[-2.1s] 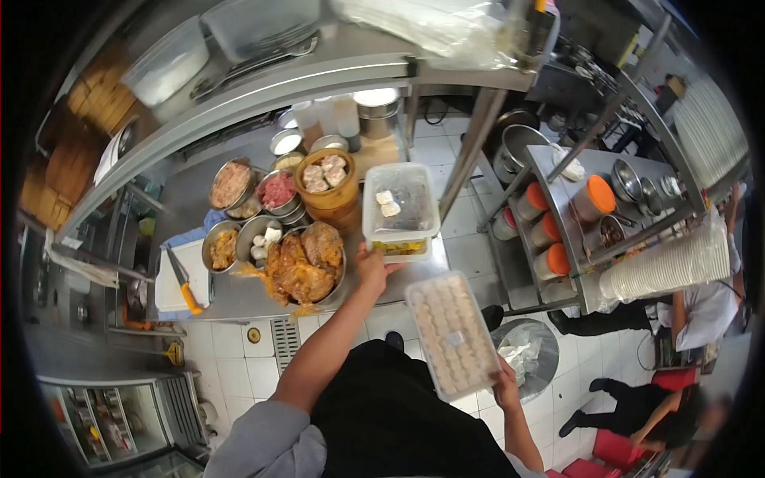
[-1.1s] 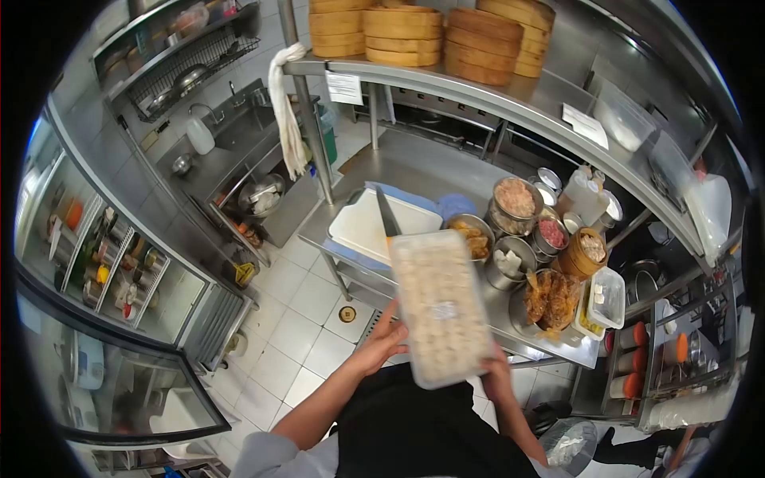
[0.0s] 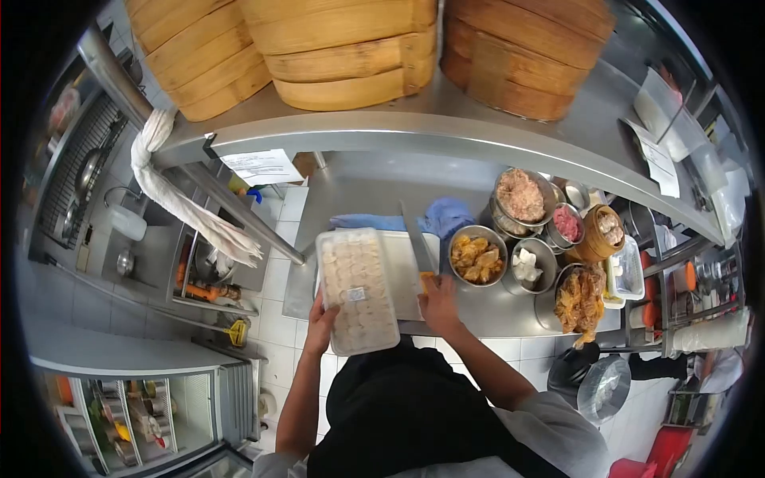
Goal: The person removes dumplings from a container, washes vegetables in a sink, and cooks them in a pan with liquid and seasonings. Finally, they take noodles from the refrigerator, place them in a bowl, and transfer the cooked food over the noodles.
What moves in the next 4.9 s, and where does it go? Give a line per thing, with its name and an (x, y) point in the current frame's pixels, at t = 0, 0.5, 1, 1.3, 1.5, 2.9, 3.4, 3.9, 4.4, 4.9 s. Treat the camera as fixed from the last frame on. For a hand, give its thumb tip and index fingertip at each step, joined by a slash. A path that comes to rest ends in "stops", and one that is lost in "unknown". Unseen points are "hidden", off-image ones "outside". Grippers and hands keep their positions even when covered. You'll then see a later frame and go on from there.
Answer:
clear rectangular dumpling container: (357, 292) (365, 285) (363, 287) (360, 288) (357, 286) (368, 276) (363, 277) (360, 282) (363, 278) (367, 279)
clear plastic lid with label: (357, 290) (375, 283) (384, 290) (383, 292) (382, 290) (423, 208) (405, 204) stops
knife with orange handle: (420, 250) (429, 279) stops
left hand: (336, 306)/(331, 281) (338, 286)/(331, 264) (347, 250)/(343, 224) (346, 247)/(341, 224) (345, 243)/(342, 220) (346, 248)/(346, 223) (338, 257)/(334, 226) (338, 257)/(331, 226) (335, 268)/(327, 254) (330, 270)/(332, 261)
right hand: (423, 294)/(426, 275) (348, 223)/(351, 214) (349, 242)/(352, 230) (349, 243)/(352, 228) (348, 241)/(350, 224) (469, 166)/(462, 164) (431, 213)/(442, 205) (359, 249)/(354, 228) (410, 308)/(419, 296) (422, 290)/(430, 274)

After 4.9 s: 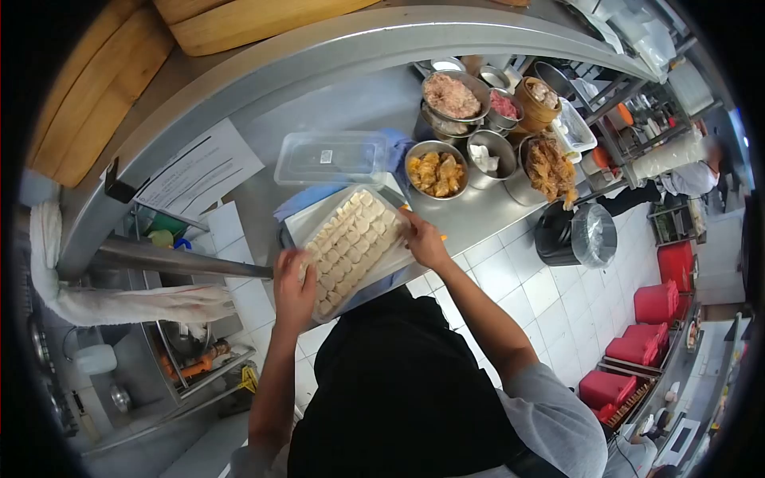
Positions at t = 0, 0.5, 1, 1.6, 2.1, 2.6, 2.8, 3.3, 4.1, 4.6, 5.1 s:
left hand: (311, 263)/(308, 253) (340, 208)/(342, 201) (336, 196)/(338, 193) (340, 207)/(341, 196) (332, 182)/(331, 180) (320, 179)/(320, 177) (324, 184)/(321, 180) (327, 185)/(327, 188) (322, 195)/(315, 187) (326, 197)/(319, 185) (305, 184)/(302, 177)
right hand: (405, 230)/(402, 211) (379, 196)/(366, 184) (357, 208)/(356, 201) (359, 196)/(358, 189) (356, 195)/(358, 185) (350, 182)/(349, 178) (352, 181)/(348, 180) (338, 200)/(338, 185) (335, 202)/(332, 197) (333, 202)/(331, 197) (335, 182)/(332, 181)

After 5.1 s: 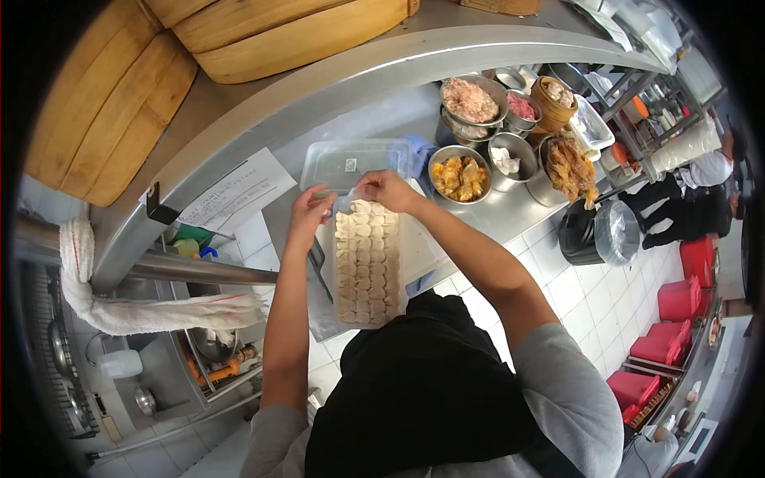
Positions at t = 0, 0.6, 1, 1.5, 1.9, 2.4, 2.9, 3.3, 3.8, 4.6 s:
clear plastic lid with label: (356, 164) (356, 164) (356, 164) (356, 164) (356, 164) (356, 164) (356, 164) (352, 167) (351, 166) (375, 251)
handful of dumplings: hidden hidden (364, 272) (441, 280) (395, 353) (412, 354) (396, 382) (347, 380) (328, 332) (352, 331)
left hand: (331, 193)/(328, 186) (324, 207)/(323, 204) (358, 249)/(364, 246) (432, 256)/(433, 256) (381, 339)/(385, 333) (381, 353)/(401, 334) (369, 369)/(382, 358) (330, 368)/(331, 358) (322, 314)/(320, 303) (352, 312)/(356, 306)
right hand: (361, 190)/(358, 189) (449, 220)/(442, 213) (598, 129)/(597, 116) (576, 122)/(571, 113) (571, 121)/(568, 110) (595, 109)/(592, 101) (408, 366)/(390, 357) (388, 132)/(379, 123) (382, 138)/(378, 132) (425, 257)/(424, 253)

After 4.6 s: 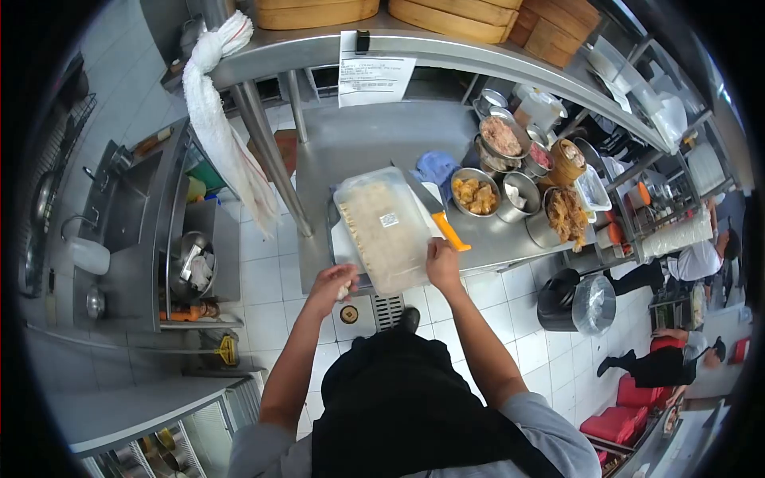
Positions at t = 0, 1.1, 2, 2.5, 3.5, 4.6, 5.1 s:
clear rectangular dumpling container: (380, 232) (383, 237) (567, 338) (600, 310) (587, 260) hidden hidden
clear plastic lid with label: (388, 227) (380, 234) (561, 337) (594, 312) (583, 259) hidden hidden
small clear plastic tub: (593, 189) (593, 189) (593, 189) (585, 188) (608, 191) (634, 212) hidden
plastic container of yellow food: (586, 211) (586, 211) (586, 211) (585, 213) (603, 217) (627, 233) hidden
handful of dumplings: (344, 289) (350, 265) (529, 302) (569, 230) (584, 230) (534, 315) (349, 426)
left hand: (352, 269)/(355, 268) (363, 242)/(360, 246) (540, 280)/(541, 297) (573, 209)/(575, 221) (589, 216)/(589, 219) (534, 310)/(541, 288) (341, 422)/(331, 401)
right hand: (431, 243)/(431, 240) (424, 266)/(424, 263) (578, 375)/(575, 364) (610, 342)/(609, 333) (600, 288)/(597, 282) (554, 310)/(547, 304) (362, 428)/(346, 422)

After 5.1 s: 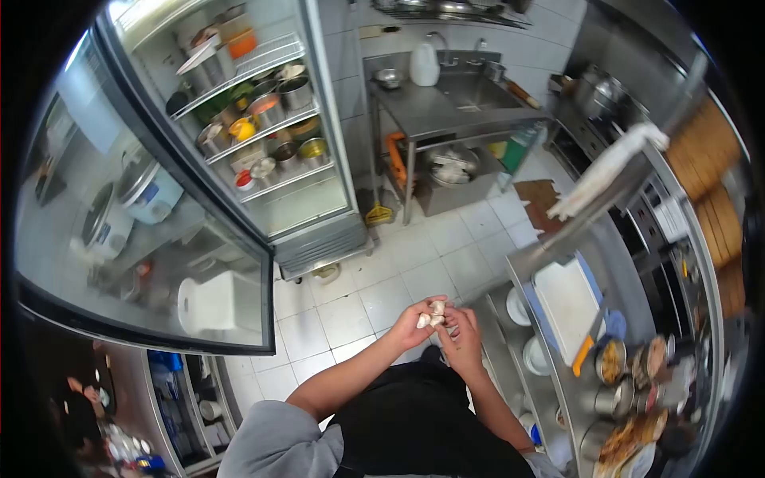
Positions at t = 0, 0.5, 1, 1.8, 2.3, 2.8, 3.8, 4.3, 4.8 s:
handful of dumplings: (432, 315) (437, 219) (443, 189) (424, 147) (445, 119) (465, 105) (487, 88) (469, 83) hidden
green vegetable stalks: hidden hidden hidden (239, 116) (430, 99) (489, 104) (483, 83) (463, 76) (489, 91)
left hand: (432, 308)/(446, 296) (395, 174)/(388, 166) (214, 112)/(210, 110) (234, 114)/(239, 112) (434, 105)/(432, 92) (487, 97)/(485, 87) (474, 70)/(483, 74) (466, 72)/(465, 70) (478, 77)/(477, 81)
right hand: (440, 325)/(447, 308) (447, 204)/(432, 204) (444, 174)/(436, 177) (425, 134)/(417, 140) (449, 109)/(441, 111) (488, 103)/(484, 105) (490, 79)/(485, 81) (470, 72)/(467, 77) (493, 92)/(494, 91)

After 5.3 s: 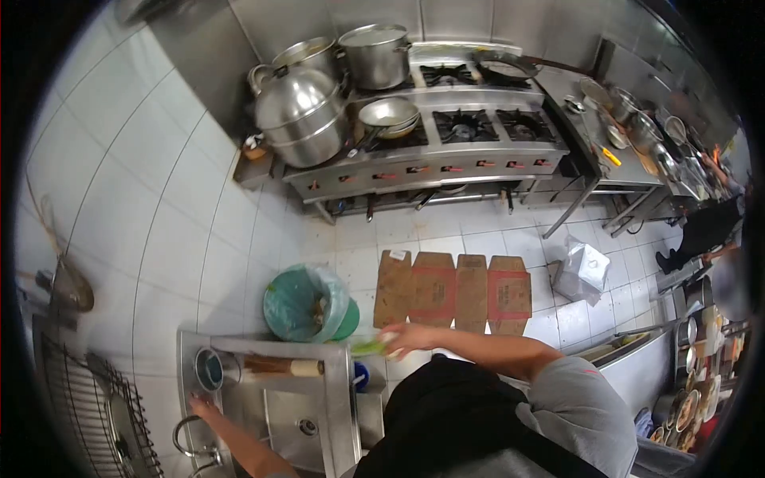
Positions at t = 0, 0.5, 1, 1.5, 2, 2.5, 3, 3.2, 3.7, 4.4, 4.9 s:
handful of dumplings: hidden hidden (397, 110) (396, 99) (418, 69) (395, 55) (365, 54) (358, 56) (331, 48) (323, 38) (326, 34)
green vegetable stalks: (368, 347) (466, 208) (391, 104) (397, 93) (418, 63) (393, 47) (365, 45) (356, 47) (329, 41) (322, 33) (322, 32)
silver frying pan with black handle: (388, 114) (388, 114) (387, 114) (386, 113) (403, 88) (388, 76) (375, 70) (370, 71) (343, 62) (331, 52) (330, 50)
long metal ladle: (582, 122) (582, 122) (582, 122) (582, 122) (582, 118) (566, 72) (330, 29) (317, 44) (321, 37) (324, 28) (354, 18)
left hand: (186, 386)/(191, 386) (317, 201)/(323, 204) (380, 131)/(376, 139) (382, 144)/(378, 145) (423, 122)/(418, 124) (410, 102)/(406, 107) (376, 91)/(372, 97) (366, 92)/(363, 100) (343, 77)/(341, 83) (334, 60)/(332, 66) (336, 55)/(333, 61)
right hand: (386, 349)/(377, 339) (469, 207)/(467, 204) (402, 101)/(411, 104) (563, 155)/(563, 156) (592, 152)/(595, 150) (567, 108)/(569, 110) (364, 25)/(359, 22) (341, 32)/(340, 32) (337, 31)/(341, 31) (332, 13)/(334, 15) outside

